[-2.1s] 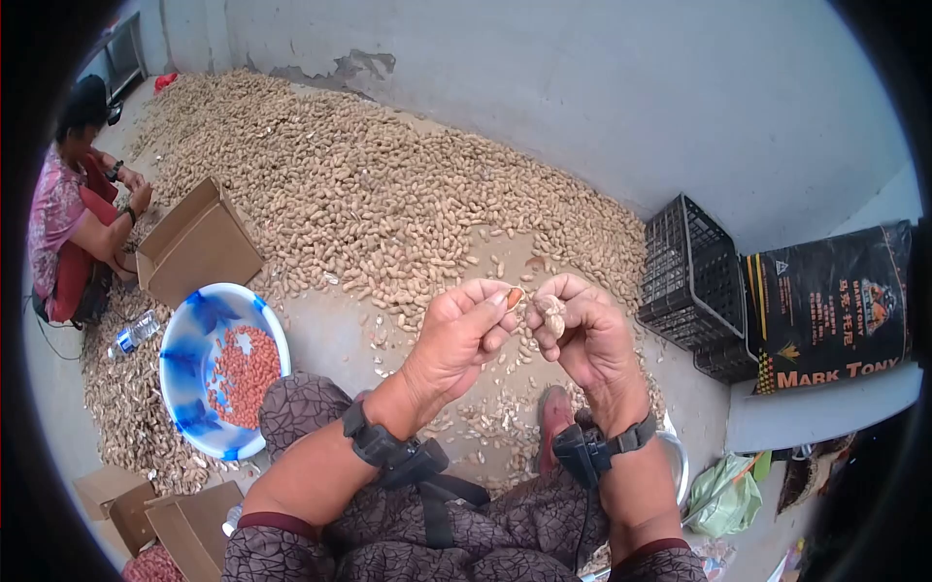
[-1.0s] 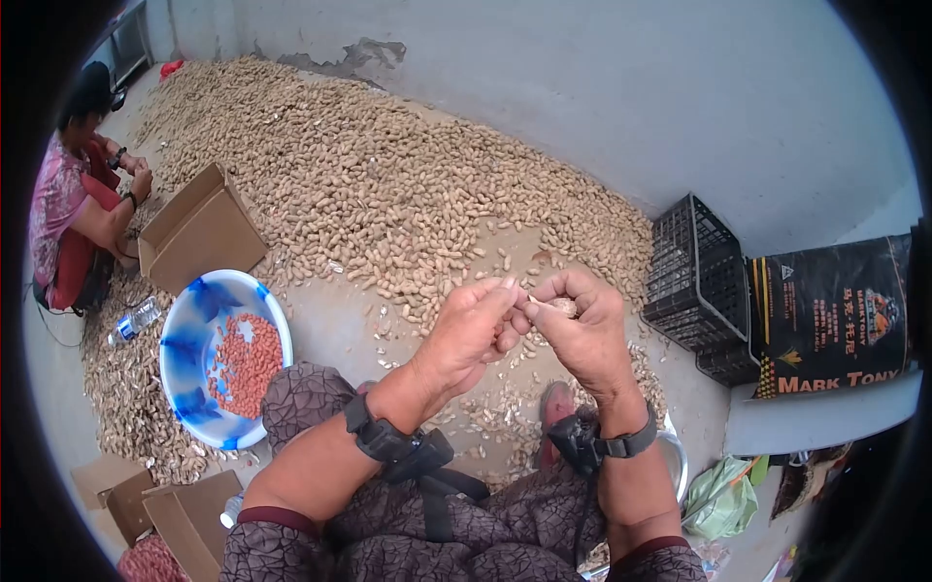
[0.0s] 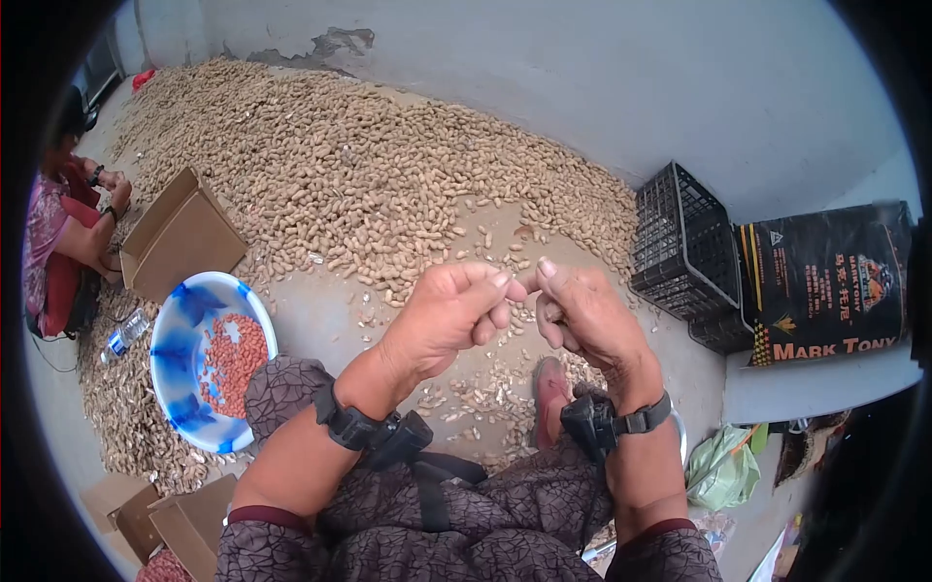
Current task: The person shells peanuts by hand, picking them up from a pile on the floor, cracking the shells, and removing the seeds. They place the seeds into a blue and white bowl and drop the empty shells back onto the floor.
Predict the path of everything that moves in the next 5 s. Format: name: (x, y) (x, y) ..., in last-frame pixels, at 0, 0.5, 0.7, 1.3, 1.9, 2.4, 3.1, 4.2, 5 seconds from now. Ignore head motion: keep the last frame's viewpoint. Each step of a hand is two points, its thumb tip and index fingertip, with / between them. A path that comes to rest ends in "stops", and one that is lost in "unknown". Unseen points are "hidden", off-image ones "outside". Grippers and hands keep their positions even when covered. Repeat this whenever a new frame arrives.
peanut pod: (529, 285) (525, 288) (525, 276) (520, 278) (514, 278) (511, 285) (512, 293) (508, 297) (490, 302)
left hand: (506, 278)/(520, 296) (515, 283)/(521, 294) (508, 274)/(518, 294) (511, 276)/(521, 304) (514, 294)/(517, 328) (509, 285)/(522, 315) (514, 301)/(513, 317) (510, 305)/(524, 315) (504, 316)/(511, 328)
right hand: (543, 261)/(521, 303) (547, 253)/(518, 296) (525, 295)/(520, 277) (523, 296)/(532, 299) (525, 282)/(529, 296) (532, 280)/(528, 291) (527, 283)/(532, 300) (533, 323)/(530, 296) (533, 330)/(514, 307)

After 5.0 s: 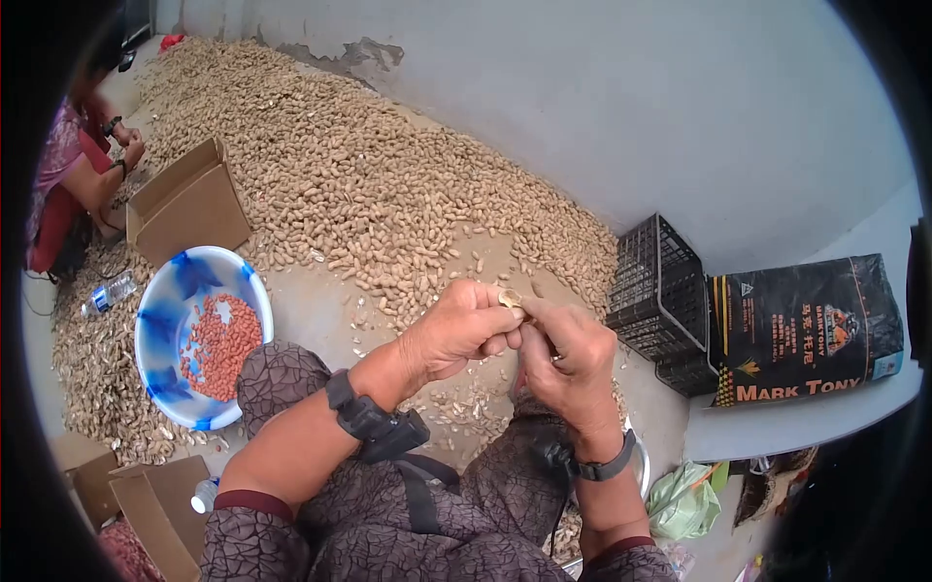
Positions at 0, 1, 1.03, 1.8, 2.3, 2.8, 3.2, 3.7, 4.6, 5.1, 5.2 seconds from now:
peanut pod: (511, 301) (535, 321) (539, 320) hidden hidden hidden hidden hidden hidden hidden hidden
handful of red peanut kernels: hidden hidden hidden (462, 306) (462, 299) (462, 292) (478, 308) (475, 301) (405, 251) (371, 246) (379, 245)
left hand: (521, 315)/(524, 326) (521, 324)/(535, 327) (521, 321)/(536, 326) (481, 271)/(483, 304) (478, 274)/(478, 304) (463, 261)/(461, 290) (478, 276)/(476, 300) (477, 268)/(478, 295) (416, 213)/(438, 229) (374, 209)/(395, 225) (379, 210)/(401, 226)
right hand: (544, 327)/(533, 306) (546, 330)/(546, 316) (555, 327)/(555, 313) (520, 440)/(521, 428) (548, 446)/(550, 433) (613, 432)/(617, 419) (503, 432)/(509, 418) (497, 477)/(500, 462) (589, 274)/(587, 277) (434, 345)/(442, 324) (430, 348)/(438, 328)

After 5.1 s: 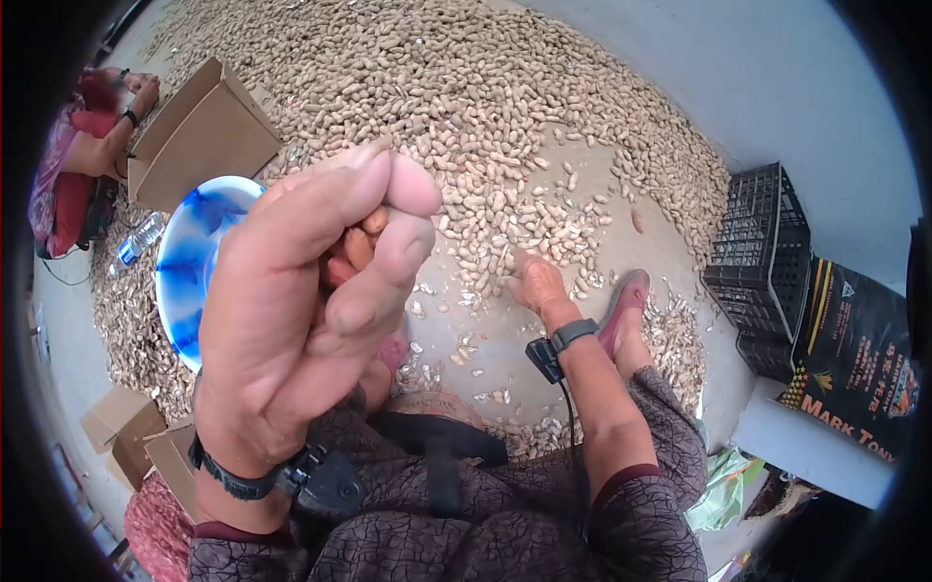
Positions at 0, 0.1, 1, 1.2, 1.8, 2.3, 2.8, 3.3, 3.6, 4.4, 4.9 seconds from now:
handful of red peanut kernels: (355, 247) (372, 243) (430, 262) hidden hidden hidden hidden hidden hidden hidden (508, 345)
peanut pod: hidden hidden (533, 258) (569, 222) (562, 303) (559, 295) (565, 291) (568, 322) (551, 324) (582, 325) (547, 317)
left hand: (362, 153)/(411, 193) (377, 152)/(426, 192) (468, 175)/(507, 198) (519, 218)/(538, 228) (571, 311)/(562, 314) (573, 311)/(581, 306) (514, 249)/(532, 249) (561, 382)/(552, 362) (559, 347)/(523, 341) (553, 305)/(567, 325) (544, 290)/(551, 330)
right hand: (504, 283)/(517, 256) (498, 284)/(511, 259) (539, 251)/(530, 252) (598, 207)/(572, 210) (591, 281)/(547, 275) (608, 257)/(554, 288) (599, 269)/(568, 262) (595, 300)/(588, 305) (570, 323)/(563, 325) (623, 317)/(604, 312) (569, 329)/(559, 314)

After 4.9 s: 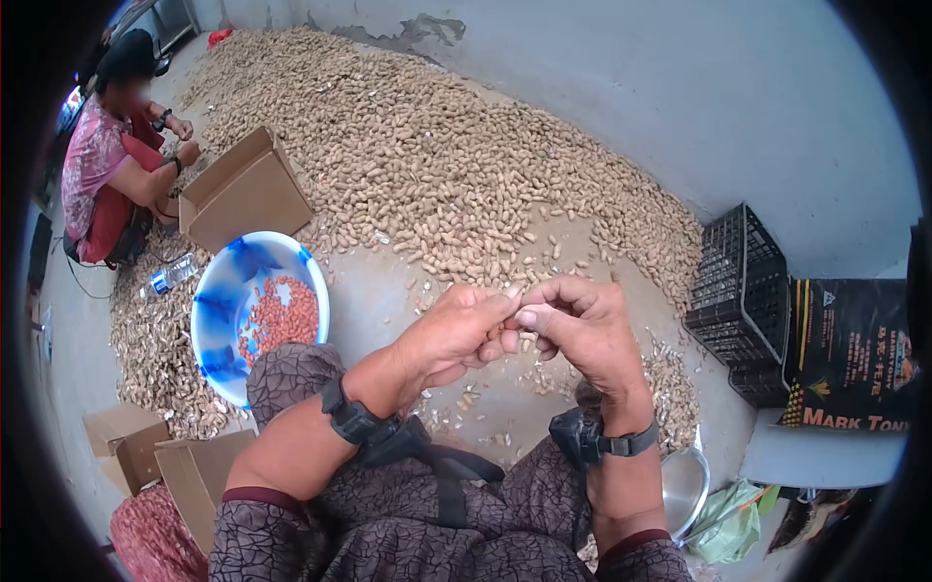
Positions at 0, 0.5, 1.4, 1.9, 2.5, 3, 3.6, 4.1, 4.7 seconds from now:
handful of red peanut kernels: (494, 333) (510, 320) (502, 334) (459, 307) (488, 271) (505, 274) (504, 267) (485, 266) hidden
handful of unshelled peanuts: hidden hidden hidden hidden hidden hidden (575, 323) (563, 342) (555, 298)
left hand: (514, 293)/(522, 322) (513, 294)/(527, 315) (513, 321)/(526, 330) (482, 265)/(495, 297) (489, 231)/(504, 269) (501, 243)/(509, 280) (502, 241)/(499, 271) (483, 234)/(494, 266) (242, 209)/(238, 229)
right hand: (529, 310)/(523, 304) (537, 302)/(525, 293) (531, 313)/(524, 311) (572, 384)/(585, 385) (568, 339)/(580, 333) (558, 348)/(563, 338) (572, 321)/(585, 315) (563, 330)/(557, 327) (563, 275)/(553, 277)

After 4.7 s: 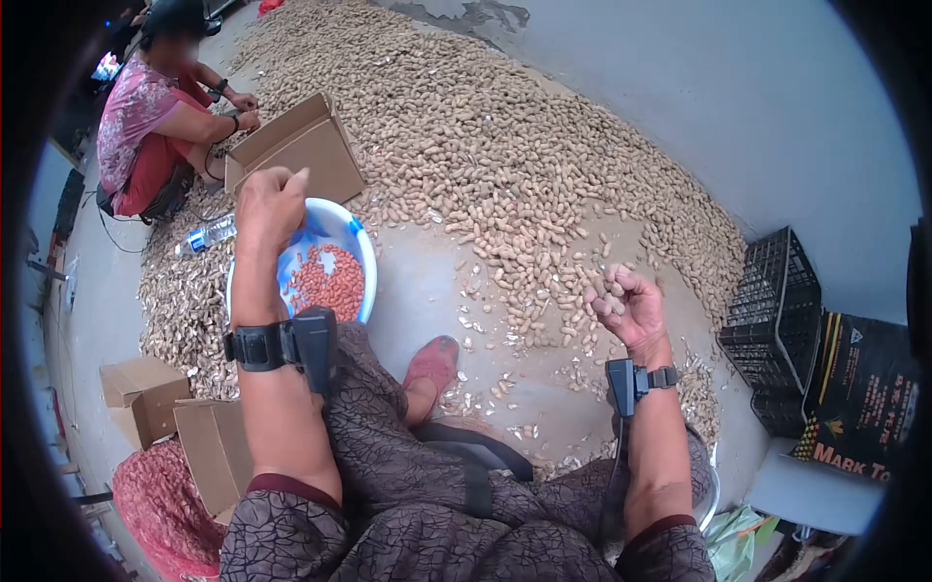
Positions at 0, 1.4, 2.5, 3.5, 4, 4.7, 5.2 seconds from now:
handful of unshelled peanuts: (610, 298) (631, 338) hidden hidden hidden (645, 344) (634, 339)
left hand: (303, 173)/(295, 193) (611, 286)/(627, 271) (609, 293)/(614, 267) (608, 276)/(616, 291) (595, 278)/(603, 299) (625, 323)/(634, 318) (620, 303)/(625, 306)
right hand: (620, 277)/(611, 277) (633, 294)/(615, 288) (630, 285)/(627, 290) (638, 291)/(632, 285) (605, 312)/(610, 302) (643, 308)/(617, 296) (638, 287)/(607, 287)

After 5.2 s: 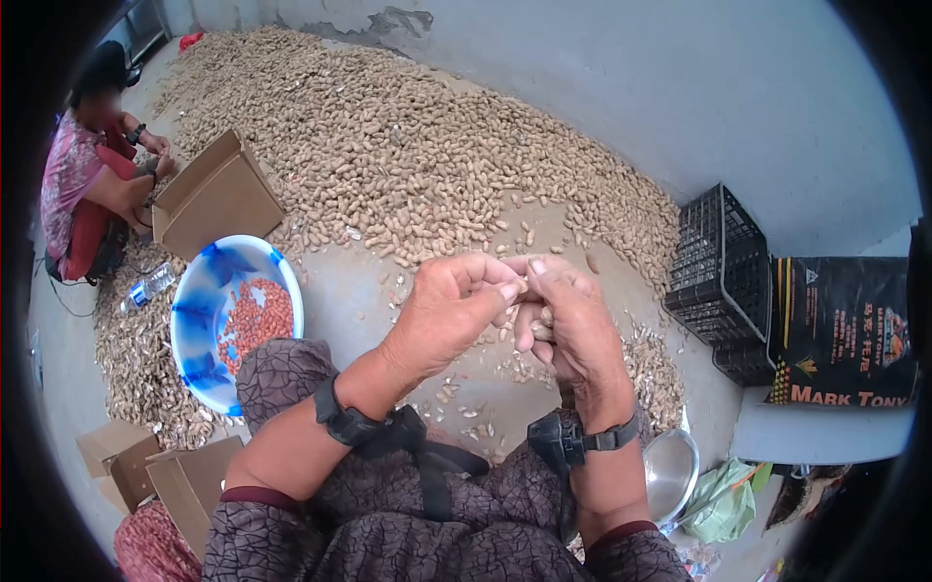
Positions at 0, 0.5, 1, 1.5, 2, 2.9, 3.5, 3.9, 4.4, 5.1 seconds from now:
handful of unshelled peanuts: (542, 324) hidden hidden hidden hidden hidden (558, 339) hidden hidden hidden
peanut pod: (520, 285) (516, 277) (517, 281) (518, 295) (516, 292) (498, 324) hidden hidden hidden hidden
left hand: (516, 289)/(524, 292) (504, 274)/(521, 286) (504, 278)/(517, 282) (506, 298)/(516, 301) (506, 294)/(514, 304) (493, 311)/(506, 332) (507, 302)/(519, 306) (529, 328)/(535, 321) (516, 305)/(513, 289) (503, 313)/(508, 312)
right hand: (534, 269)/(505, 275) (525, 287)/(519, 271) (534, 286)/(526, 277) (531, 298)/(524, 291) (531, 290)/(525, 290) (517, 325)/(508, 319) (543, 283)/(523, 304) (537, 253)/(492, 278) (529, 294)/(523, 283) (520, 302)/(515, 295)

